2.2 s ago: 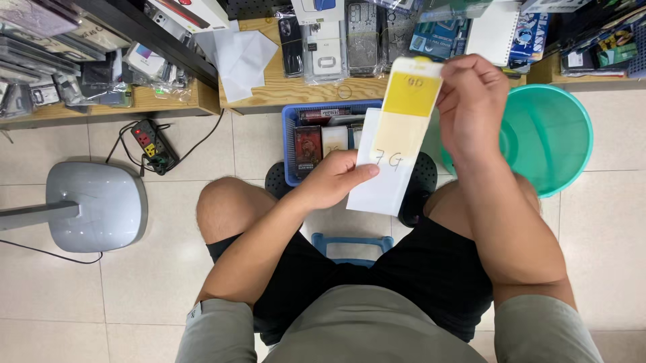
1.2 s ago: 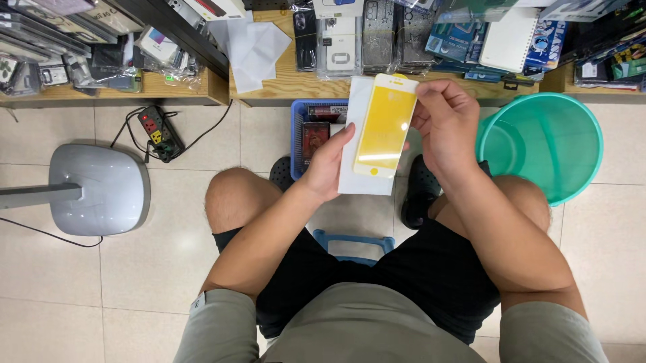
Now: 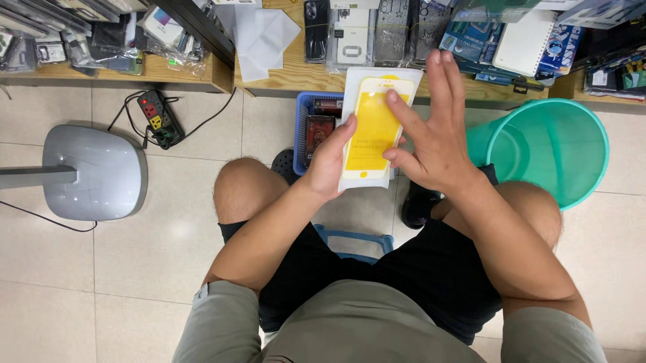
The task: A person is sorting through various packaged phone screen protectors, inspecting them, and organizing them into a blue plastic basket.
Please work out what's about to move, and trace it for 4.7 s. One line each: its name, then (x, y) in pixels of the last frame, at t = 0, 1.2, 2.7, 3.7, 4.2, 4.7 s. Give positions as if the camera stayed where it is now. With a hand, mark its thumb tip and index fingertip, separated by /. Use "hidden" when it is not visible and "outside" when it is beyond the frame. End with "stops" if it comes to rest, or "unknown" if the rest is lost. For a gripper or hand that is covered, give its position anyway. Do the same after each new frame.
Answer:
yellow-backed screen protector: (376, 127) (372, 127) (331, 108) (377, 137) (372, 132) (382, 144)
white paper sleeve marked 7G: (352, 121) (349, 115) (300, 82) (356, 110) (355, 107) (369, 109)
left hand: (352, 117)/(394, 119) (349, 118)/(394, 112) (297, 92)/(351, 83) (350, 126)/(397, 125) (345, 112)/(389, 108) (360, 128)/(396, 126)
right hand: (392, 157)/(388, 95) (398, 157)/(406, 92) (366, 200)/(346, 152) (390, 178)/(369, 123) (361, 200)/(342, 147) (382, 168)/(377, 102)

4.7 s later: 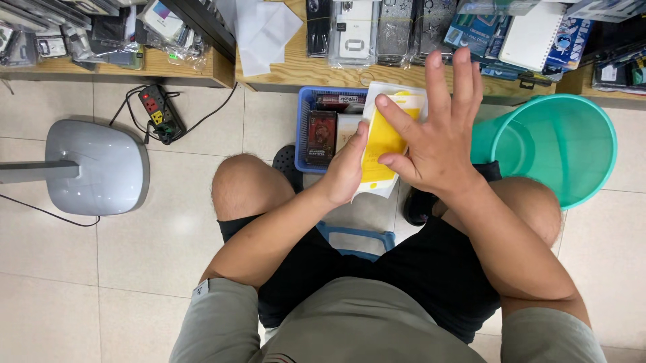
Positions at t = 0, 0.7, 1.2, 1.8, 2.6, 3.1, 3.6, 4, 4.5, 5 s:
yellow-backed screen protector: hidden hidden hidden (418, 140) (453, 128) (463, 125) (458, 127) (460, 118) (508, 73) (473, 75)
white paper sleeve marked 7G: (371, 106) hidden hidden (407, 118) (396, 125) (435, 125) (439, 126) hidden hidden hidden
left hand: (362, 125)/(398, 123) (348, 120)/(401, 119) (348, 126)/(393, 119) (377, 129)/(388, 96) (353, 116)/(368, 100) (356, 117)/(373, 104) (359, 117)/(375, 100) (365, 116)/(376, 124) (376, 121)/(376, 111) (391, 124)/(391, 120)
right hand: (384, 167)/(379, 100) (401, 150)/(404, 82) (412, 148)/(412, 80) (410, 122)/(409, 78) (495, 88)/(454, 61) (495, 80)/(458, 55) (483, 83)/(445, 63) (499, 78)/(459, 47) (577, 49)/(548, 16) (437, 84)/(470, 56)

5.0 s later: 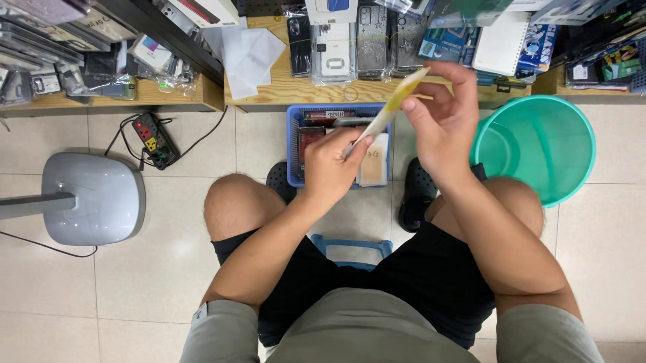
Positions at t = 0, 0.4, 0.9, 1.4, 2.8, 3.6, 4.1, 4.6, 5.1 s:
yellow-backed screen protector: (399, 98) (391, 114) (370, 149) (367, 158) (362, 164) (364, 165) (364, 165) hidden hidden
white paper sleeve marked 7G: (376, 125) (382, 154) (372, 156) (372, 153) (361, 161) (364, 171) stops
yellow-backed screen protector: hidden hidden hidden hidden (314, 160) (310, 153) (257, 138) (216, 263) (297, 126)
white paper sleeve marked 7G: hidden hidden hidden hidden (315, 157) (311, 151) (259, 133) (235, 240) (308, 129)
left hand: (369, 138)/(369, 134) (372, 142)/(370, 144) (365, 138)/(364, 139) (365, 139)/(366, 139) (310, 109)/(308, 96) (291, 122)/(298, 118) (308, 108)/(309, 93) (341, 113)/(362, 109) (355, 110)/(365, 105)
right hand: (405, 99)/(432, 72) (427, 84)/(421, 66) (400, 110)/(393, 110) (398, 119)/(386, 119) (380, 157)/(385, 142) (332, 181)/(330, 169) (371, 106)/(356, 93) (353, 177)/(361, 154) (358, 147)/(378, 117)

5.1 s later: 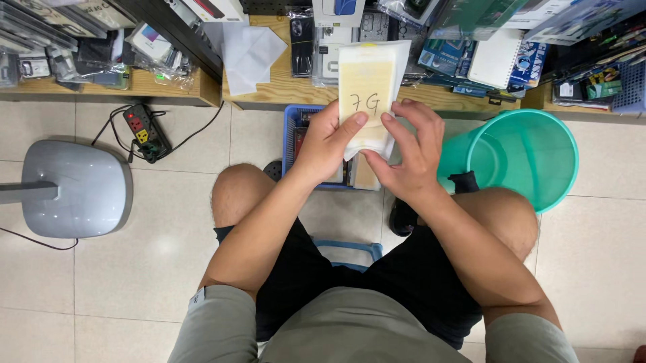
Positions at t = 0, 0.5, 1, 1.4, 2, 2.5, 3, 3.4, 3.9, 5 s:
yellow-backed screen protector: (365, 93) hidden hidden (518, 103) (503, 135) (488, 146) (548, 135) (451, 135) (355, 140) (404, 138)
white paper sleeve marked 7G: (370, 99) hidden (568, 153) (507, 164) (468, 131) (507, 137) (527, 123) (434, 119) (355, 131) (397, 116)
left hand: (360, 108)/(368, 104) (363, 137)/(369, 137) (377, 175)/(380, 172) (373, 192)/(377, 175) (363, 146)/(379, 144) (365, 146)/(388, 152) (366, 147)/(402, 143) (350, 141)/(385, 133) (334, 130)/(374, 125) (359, 145)/(387, 135)
right hand: (361, 145)/(383, 115) (402, 126)/(428, 81) (424, 125)/(420, 123) (522, 85)/(524, 87) (427, 110)/(425, 113) (410, 117)/(407, 117) (422, 114)/(409, 102) (395, 154)/(395, 99) (363, 192)/(349, 141) (374, 183)/(368, 124)

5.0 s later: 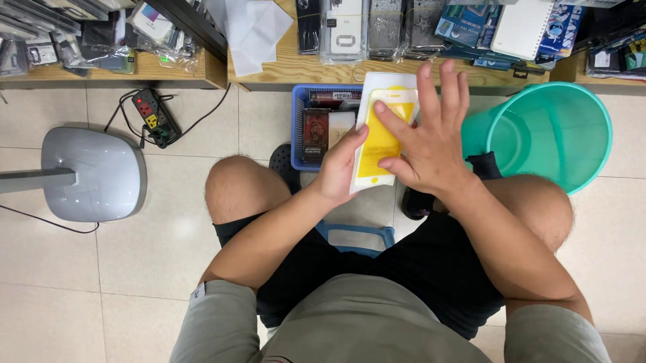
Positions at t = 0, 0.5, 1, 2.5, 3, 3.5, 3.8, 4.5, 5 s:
yellow-backed screen protector: (385, 137) (347, 112) (349, 114) (377, 137) (387, 146) (377, 139) (383, 145) (345, 114) (336, 111)
white paper sleeve marked 7G: (378, 101) (340, 87) (344, 84) (379, 98) (388, 104) (381, 94) (384, 106) (341, 77) (334, 69)
left hand: (367, 127)/(397, 116) (316, 100)/(364, 87) (320, 99)/(367, 83) (347, 116)/(395, 115) (366, 129)/(392, 127) (348, 117)/(397, 117) (368, 125)/(395, 114) (313, 93)/(371, 92) (301, 86)/(356, 75)
right hand: (383, 169)/(376, 104) (348, 208)/(333, 159) (354, 215)/(335, 174) (376, 189)/(366, 131) (378, 172)/(377, 109) (401, 154)/(411, 84) (384, 163)/(388, 97) (344, 217)/(326, 172) (367, 206)/(349, 158)

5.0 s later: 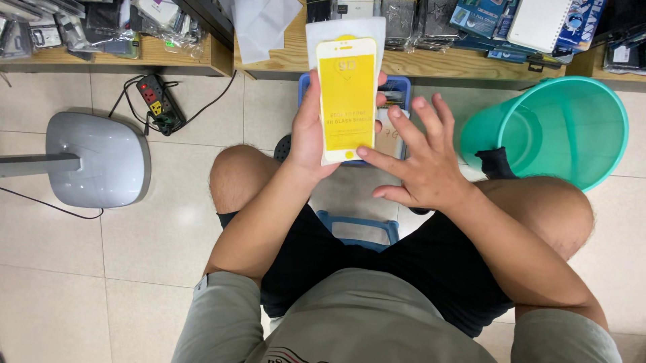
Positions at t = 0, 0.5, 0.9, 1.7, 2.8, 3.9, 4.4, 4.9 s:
yellow-backed screen protector: (347, 100) (386, 130) (396, 137) (410, 115) (465, 134) (505, 90) (513, 114) (508, 90)
white paper sleeve marked 7G: (346, 55) (394, 86) (393, 95) (407, 108) (376, 105) (383, 92) (381, 103) (397, 105)
left hand: (312, 72)/(369, 63) (360, 103)/(406, 108) (378, 113)/(409, 117) (408, 125)/(415, 90) (364, 98)/(381, 95) (374, 100)/(377, 85) (371, 100)/(370, 98) (382, 109)/(383, 112)
right hand: (376, 199)/(359, 149) (407, 166)/(398, 104) (404, 157)/(407, 92) (407, 122)/(416, 91) (526, 92)/(462, 86) (591, 64)/(536, 21) (600, 71)/(553, 47) (597, 54)/(563, 11)

